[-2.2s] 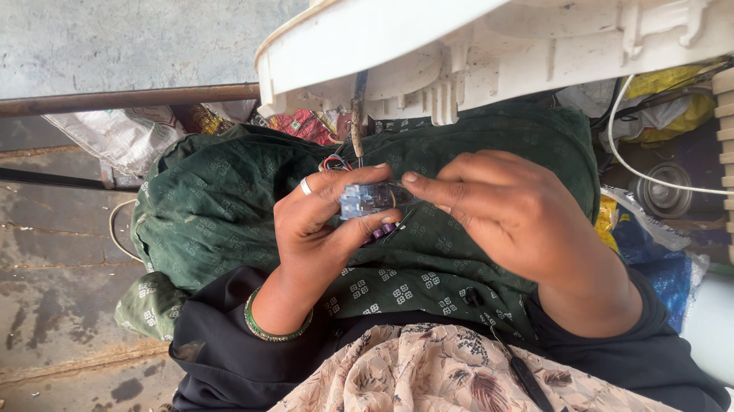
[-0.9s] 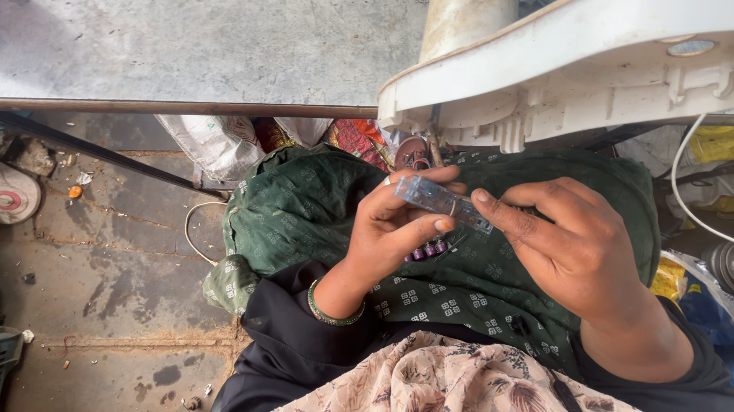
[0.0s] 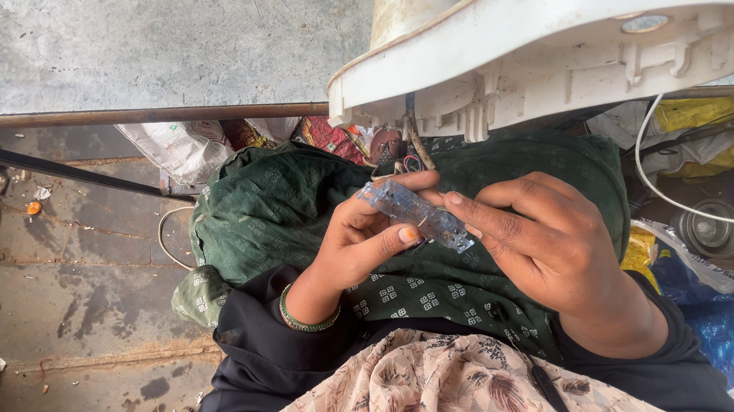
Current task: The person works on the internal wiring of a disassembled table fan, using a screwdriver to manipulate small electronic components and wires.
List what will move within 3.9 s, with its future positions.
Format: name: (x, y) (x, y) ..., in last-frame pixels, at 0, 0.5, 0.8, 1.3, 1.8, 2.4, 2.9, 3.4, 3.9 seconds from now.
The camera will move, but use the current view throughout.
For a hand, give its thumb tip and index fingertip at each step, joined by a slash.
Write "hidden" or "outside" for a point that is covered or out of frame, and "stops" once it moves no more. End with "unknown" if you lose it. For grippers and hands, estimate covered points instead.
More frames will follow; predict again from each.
translucent blue fan switch block with wires: (417, 214) (426, 213) (408, 219) (403, 217) (437, 227) (434, 219) (434, 215) (437, 201) (442, 199)
green-handled screwdriver: hidden hidden (522, 227) (502, 221) (486, 216) (471, 207) (478, 203) (494, 215) (484, 213)
left hand: (411, 231)/(427, 179) (427, 236)/(436, 185) (395, 226)/(408, 166) (401, 221)/(411, 155) (428, 230)/(437, 184) (421, 218)/(429, 184) (419, 217)/(427, 170) (438, 228)/(436, 182) (440, 223)/(441, 182)
right hand: (472, 230)/(453, 198) (465, 220)/(451, 191) (459, 209)/(466, 179) (435, 218)/(425, 194) (462, 205)/(443, 191) (452, 214)/(432, 177) (453, 206)/(441, 173) (451, 198)/(457, 188) (448, 195)/(458, 185)

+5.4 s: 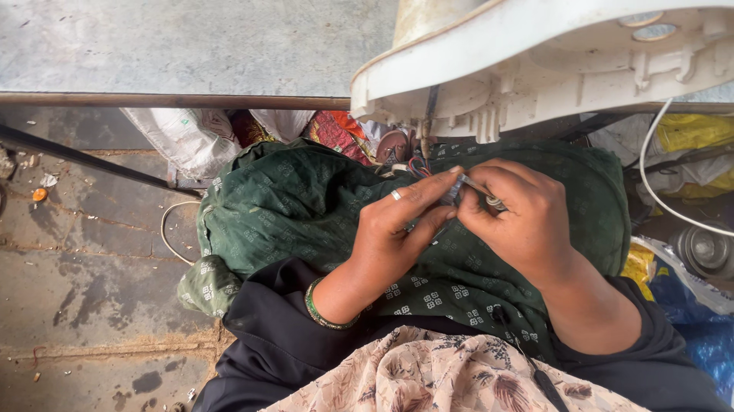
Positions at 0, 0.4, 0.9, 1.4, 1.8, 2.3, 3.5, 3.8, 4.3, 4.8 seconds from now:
translucent blue fan switch block with wires: (452, 191) (450, 194) (451, 202) (447, 197) (430, 193) (432, 199) (434, 197) (425, 191) (421, 197) (428, 205)
green-handled screwdriver: (495, 203) (508, 204) (512, 211) (515, 209) (516, 225) (515, 222) (490, 215) (495, 217) (475, 216) (467, 213)
left hand: (451, 212)/(454, 173) (447, 214)/(450, 171) (439, 207)/(443, 162) (434, 203)/(433, 153) (418, 197)/(412, 142) (423, 213)/(416, 164) (441, 217)/(431, 168) (427, 210)/(416, 158) (414, 209)/(402, 152) (438, 220)/(430, 179)
right hand: (466, 186)/(473, 179) (473, 188)/(475, 180) (474, 195)/(471, 178) (477, 197)/(471, 175) (479, 218)/(466, 193) (471, 217)/(471, 196) (457, 204)/(464, 197) (466, 209)/(459, 195) (465, 215)/(456, 197) (458, 216)/(457, 199)

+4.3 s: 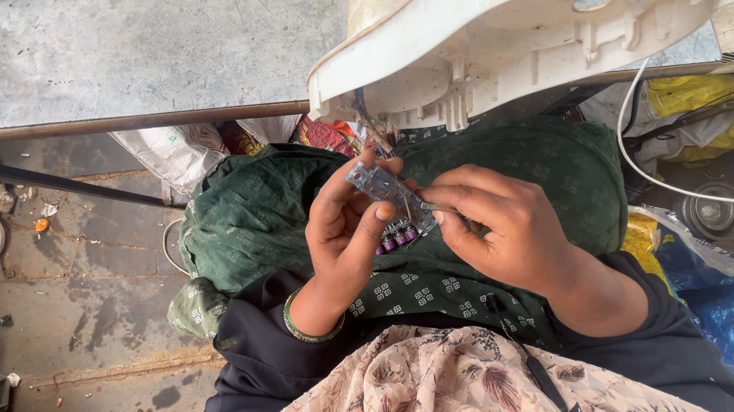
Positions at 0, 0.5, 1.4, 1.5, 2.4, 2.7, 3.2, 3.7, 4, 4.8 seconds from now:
translucent blue fan switch block with wires: (392, 197) (400, 204) (397, 200) (388, 199) (380, 190) (382, 190) (393, 200) (409, 199) (397, 193) (399, 184)
green-handled screwdriver: (450, 211) (442, 208) (452, 209) (454, 211) (442, 219) (452, 218) (472, 234) (474, 208) (464, 197) (455, 194)
left hand: (386, 209)/(368, 154) (412, 218)/(397, 179) (398, 212)/(386, 172) (377, 209)/(363, 155) (355, 184)/(355, 139) (359, 188)/(354, 141) (364, 194)/(306, 123) (411, 216)/(415, 188) (391, 201)/(406, 179) (395, 200)/(404, 178)
right hand: (440, 211)/(428, 193) (435, 212)/(431, 195) (425, 208)/(429, 198) (424, 214)/(425, 203) (418, 210)/(417, 199) (421, 204)/(423, 196) (432, 211)/(437, 199) (430, 202)/(436, 189) (426, 194)/(424, 184) (421, 185)/(423, 178)

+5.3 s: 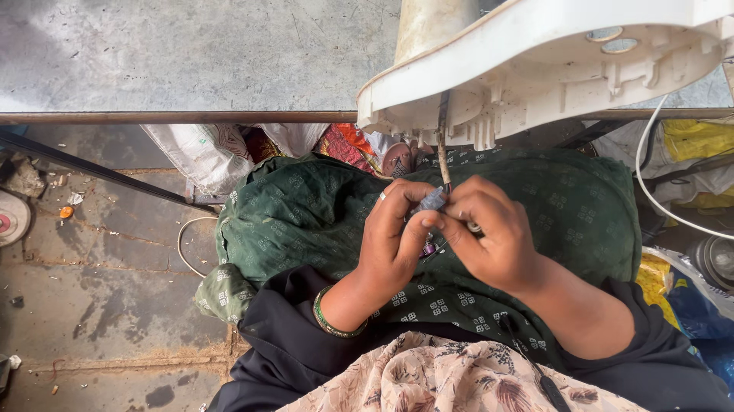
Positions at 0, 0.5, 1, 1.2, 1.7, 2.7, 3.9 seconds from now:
translucent blue fan switch block with wires: (431, 203) (426, 190) (414, 193) (414, 193) (390, 198) (405, 216) (433, 189)
green-handled screwdriver: (473, 227) (446, 225) (481, 212) (480, 212) (473, 209) (433, 239) hidden
left hand: (435, 211)/(434, 198) (416, 187)/(424, 187) (403, 190)/(424, 181) (400, 189)/(422, 182) (377, 189)/(395, 178) (421, 229)/(394, 196) (415, 199)/(429, 194)
right hand: (435, 216)/(452, 216) (428, 215)/(440, 211) (440, 208)/(439, 192) (446, 207)/(441, 187) (457, 220)/(441, 173) (439, 247)/(425, 228) (470, 199)/(468, 189)

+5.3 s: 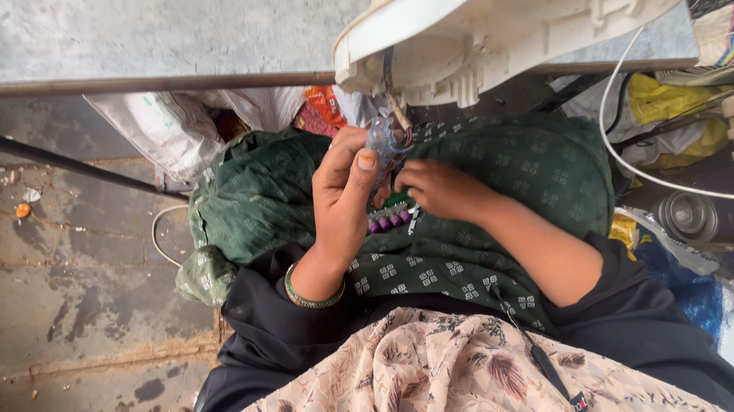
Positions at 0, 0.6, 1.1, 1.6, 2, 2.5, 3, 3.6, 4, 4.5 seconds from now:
translucent blue fan switch block with wires: (384, 143) (391, 138) (407, 147) (410, 171) (419, 170) (426, 156) (394, 169) (393, 137) (404, 141) (405, 136)
green-handled screwdriver: (398, 199) (439, 194) (559, 119) (526, 116) (491, 138) (471, 197) (425, 203) (429, 159) (413, 172) (435, 153)
left hand: (368, 153)/(391, 142) (376, 150)/(397, 137) (400, 162)/(413, 147) (418, 185)/(414, 157) (429, 179)/(430, 157) (427, 170)/(428, 141) (407, 181)/(386, 146) (371, 140)/(394, 131) (378, 137)/(402, 143) (395, 142)/(400, 139)
right hand: (409, 201)/(399, 191) (440, 212)/(427, 194) (602, 121)/(604, 89) (582, 95)/(567, 95) (522, 122)/(517, 100) (510, 272)/(455, 214) (424, 226)/(403, 193) (431, 177)/(436, 150) (440, 168)/(412, 161) (425, 154)/(432, 144)

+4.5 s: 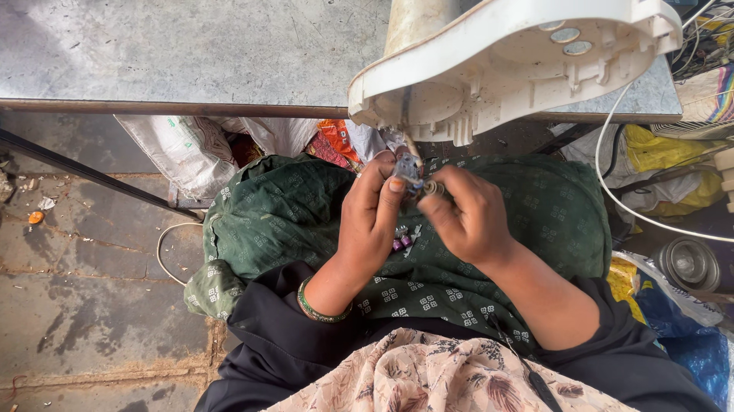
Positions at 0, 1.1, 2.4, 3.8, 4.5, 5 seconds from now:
translucent blue fan switch block with wires: (407, 173) (401, 175) (378, 193) (367, 212) (374, 205) (399, 219)
green-handled screwdriver: (435, 189) (435, 201) (438, 192) (427, 199) (431, 197) (439, 203)
left hand: (398, 178)/(403, 175) (408, 187)/(395, 166) (389, 204)/(381, 166) (359, 201)/(367, 179) (378, 216)/(386, 199) (385, 234)/(401, 210)
right hand: (425, 189)/(432, 181) (435, 199)/(416, 190) (418, 205)/(407, 167) (407, 214)/(400, 194) (410, 214)/(415, 187) (423, 209)/(416, 190)

